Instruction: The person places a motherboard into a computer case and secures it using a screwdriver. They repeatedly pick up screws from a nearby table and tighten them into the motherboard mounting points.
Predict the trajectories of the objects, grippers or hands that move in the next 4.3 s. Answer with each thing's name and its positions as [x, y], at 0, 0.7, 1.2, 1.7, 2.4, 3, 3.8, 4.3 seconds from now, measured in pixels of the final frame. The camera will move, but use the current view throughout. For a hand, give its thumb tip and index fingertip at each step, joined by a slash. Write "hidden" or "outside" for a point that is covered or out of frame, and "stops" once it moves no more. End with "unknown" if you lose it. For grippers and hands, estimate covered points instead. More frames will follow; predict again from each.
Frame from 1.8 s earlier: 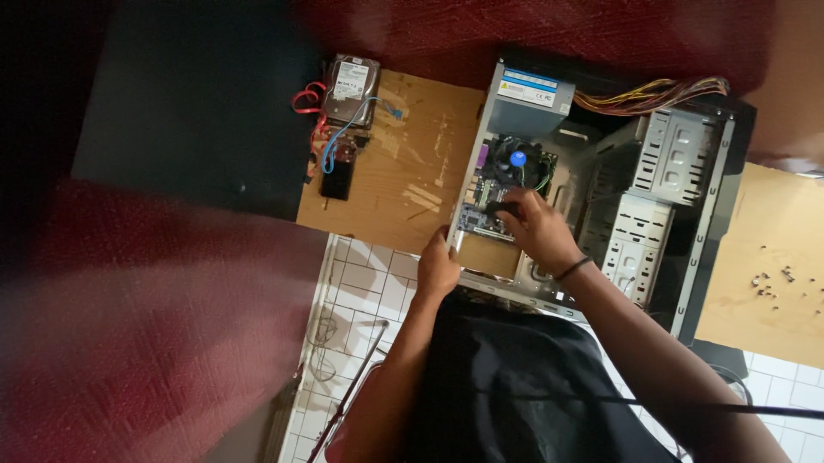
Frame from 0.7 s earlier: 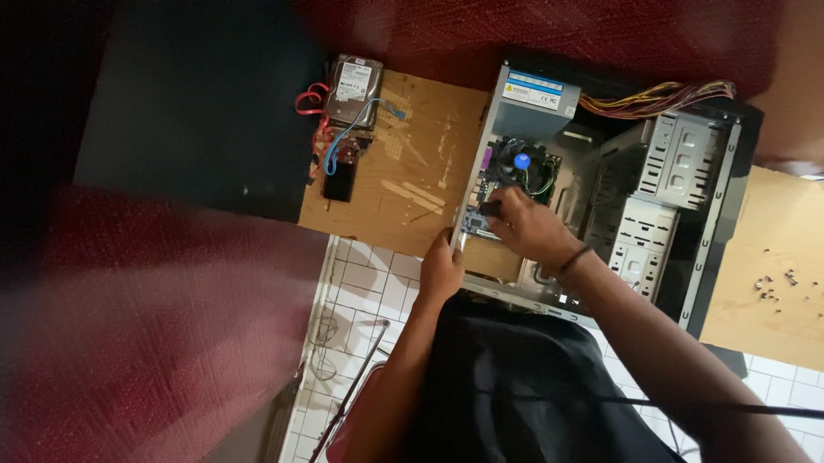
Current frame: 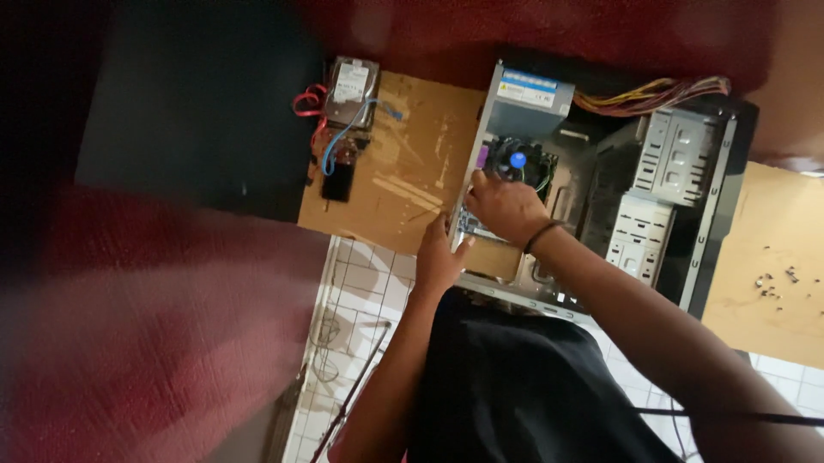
left hand: [470, 239]/[449, 214] [490, 221]/[478, 194] [481, 218]/[475, 188] [481, 212]/[478, 183] [489, 207]/[483, 185] [486, 214]/[480, 193] [492, 214]/[478, 171] [485, 211]/[480, 183]
right hand: [463, 201]/[479, 191] [490, 208]/[494, 200] [484, 199]/[484, 200] [492, 194]/[494, 200] [493, 192]/[502, 204] [491, 196]/[496, 210] [499, 197]/[504, 212] [490, 196]/[487, 206]

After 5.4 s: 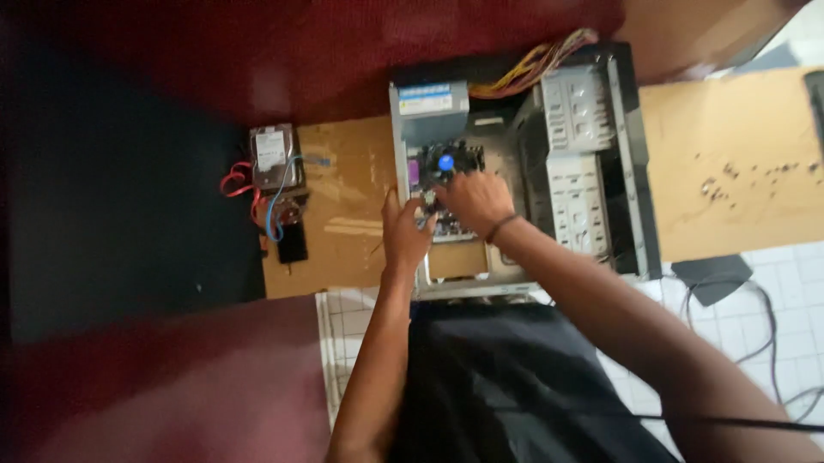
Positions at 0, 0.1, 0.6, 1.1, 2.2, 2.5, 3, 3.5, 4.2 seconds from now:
black and red screwdriver: [442, 195] [460, 198] [687, 271] [666, 250] [633, 231] [631, 228] [627, 222] [630, 220] [693, 232]
left hand: [438, 217]/[422, 201] [437, 215]/[421, 197] [471, 168]/[467, 143] [470, 163]/[468, 154] [474, 148]/[464, 155] [470, 144]/[465, 152] [460, 149]/[463, 153] [461, 150]/[456, 153] [494, 193]/[488, 192]
right hand: [437, 196]/[457, 211] [453, 198]/[483, 218] [720, 260]/[718, 256] [703, 244]/[702, 240] [680, 228]/[669, 239] [675, 233]/[666, 234] [676, 227]/[666, 234] [691, 211]/[668, 223] [734, 194]/[713, 202]

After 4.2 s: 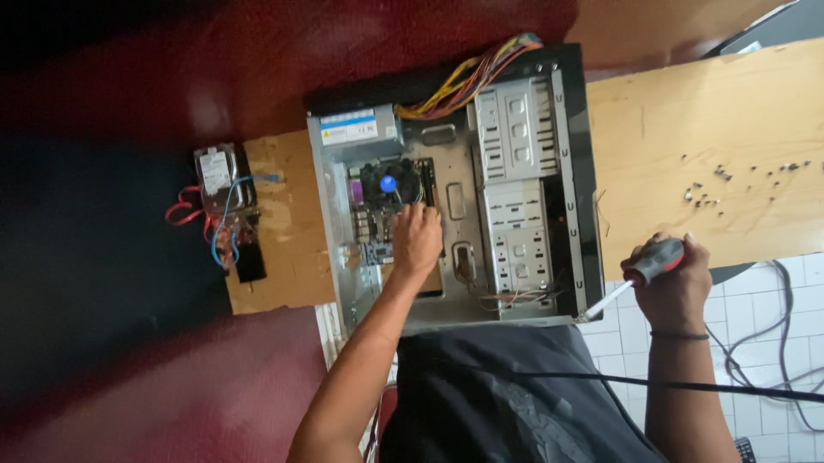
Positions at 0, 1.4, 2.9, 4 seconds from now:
black and red screwdriver: [636, 277] [662, 297] [702, 245] [722, 221]
left hand: [437, 218]/[431, 216] [436, 292]/[448, 249] [460, 291]/[447, 285] [445, 280]/[429, 272]
right hand: [686, 237]/[661, 245] [705, 240]/[675, 254] [686, 236]/[695, 233] [715, 215]/[712, 211]

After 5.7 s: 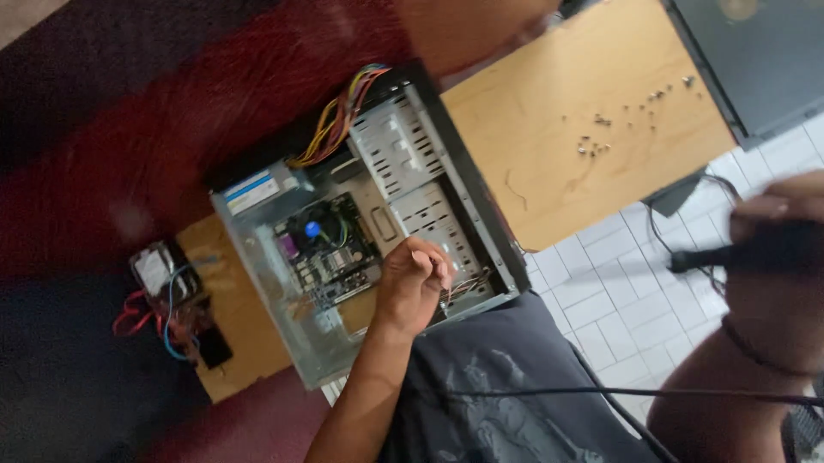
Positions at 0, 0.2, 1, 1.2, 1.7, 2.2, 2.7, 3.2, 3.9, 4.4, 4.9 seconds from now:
black and red screwdriver: [702, 260] [670, 263] [580, 235] [571, 227] [570, 225] [576, 231] [547, 247] [498, 229] [405, 257] [393, 248] [374, 257]
small metal screw: hidden hidden [407, 264] [412, 261] [415, 258] [418, 255] [396, 253] [359, 257] [286, 300] hidden hidden
left hand: [423, 258]/[432, 268] [391, 262]/[411, 274] [396, 270]/[406, 268] [402, 267]/[413, 260] [403, 260]/[417, 255] [410, 256]/[419, 253] [395, 257]/[389, 249] [355, 265]/[360, 252] [282, 309]/[279, 283] [283, 313]/[252, 316] [292, 317]/[287, 311]
right hand: [742, 220]/[757, 232] [771, 227]/[764, 239] [705, 199]/[686, 184] [696, 193]/[678, 180] [694, 186]/[672, 176] [709, 209]/[678, 194] [659, 221]/[645, 224] [588, 218]/[573, 199] [468, 231]/[455, 224] [416, 235]/[417, 223] [384, 260]/[381, 243]

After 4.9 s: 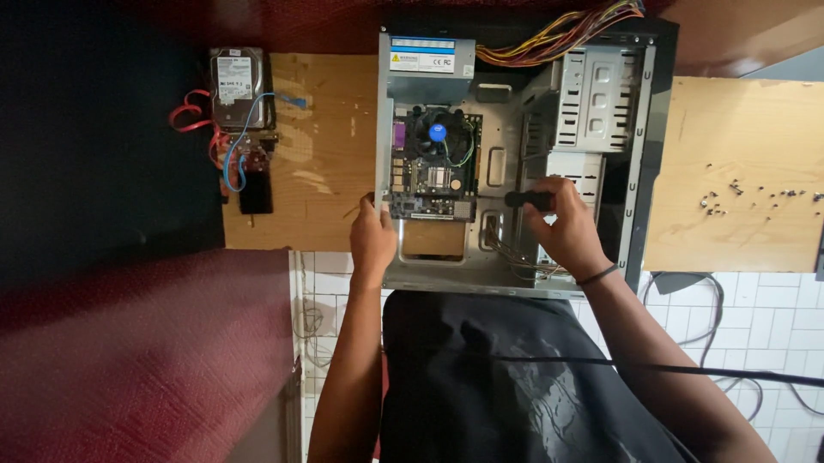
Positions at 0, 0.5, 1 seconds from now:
black and red screwdriver: [520, 199] [511, 198] [502, 202]
right hand: [527, 208]/[539, 189] [518, 207]/[528, 190] [504, 211]/[511, 195]

